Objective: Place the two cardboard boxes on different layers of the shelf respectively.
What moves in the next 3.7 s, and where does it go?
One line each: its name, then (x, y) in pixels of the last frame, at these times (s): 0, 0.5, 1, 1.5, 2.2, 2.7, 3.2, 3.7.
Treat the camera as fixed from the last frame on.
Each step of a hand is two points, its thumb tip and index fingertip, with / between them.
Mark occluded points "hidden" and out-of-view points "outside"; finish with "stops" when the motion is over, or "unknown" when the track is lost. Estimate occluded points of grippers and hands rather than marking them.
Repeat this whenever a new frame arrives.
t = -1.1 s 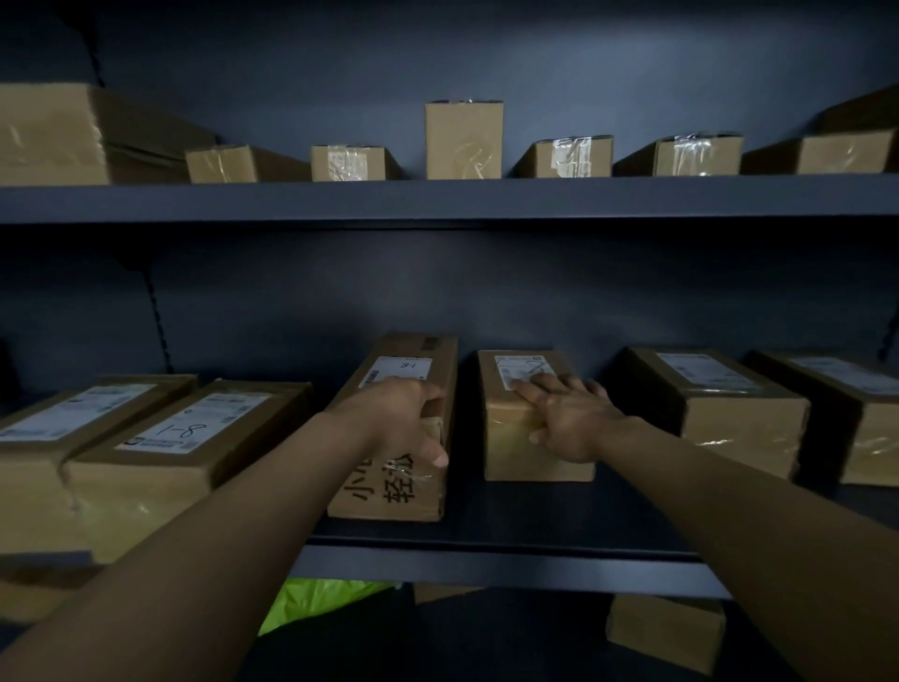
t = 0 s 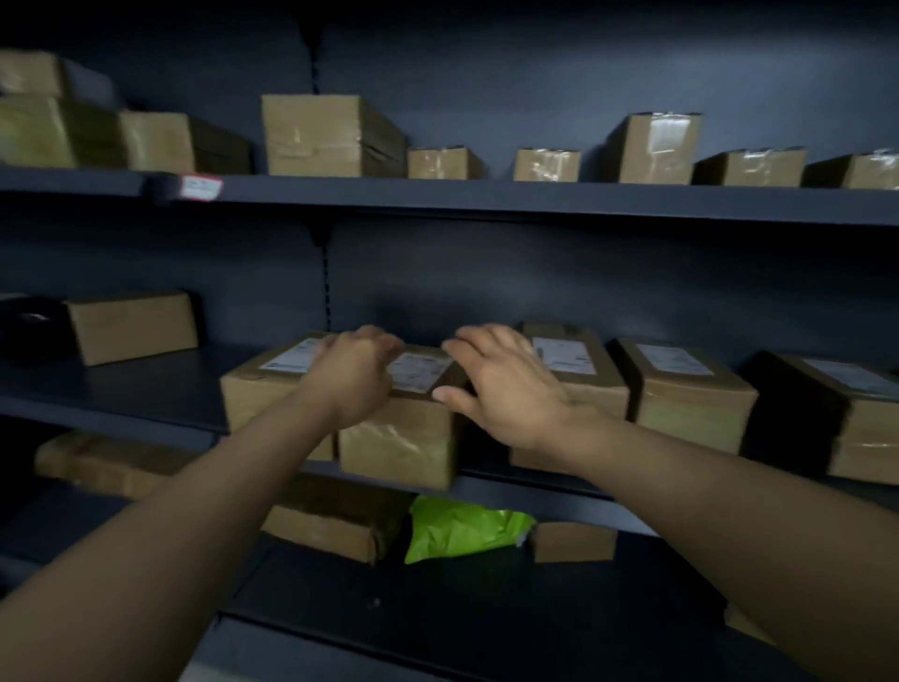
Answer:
brown cardboard box with white label: (274, 394) (312, 388) (331, 367) (337, 358) (336, 353) stops
taped cardboard box with label marked 1-8: (407, 413) (407, 401) (421, 376) (423, 370) stops
left hand: (387, 370)/(405, 342) (312, 400)/(328, 354) (324, 377)/(341, 336) (333, 369)/(350, 330) (330, 362)/(350, 326) (351, 349)/(359, 305) (585, 417)/(595, 357) (576, 416)/(607, 363)
right hand: (433, 387)/(441, 333) (386, 417)/(381, 361) (405, 389)/(402, 343) (409, 381)/(405, 336) (409, 375)/(405, 333) (435, 373)/(415, 320) (662, 370)/(656, 337) (677, 425)/(671, 366)

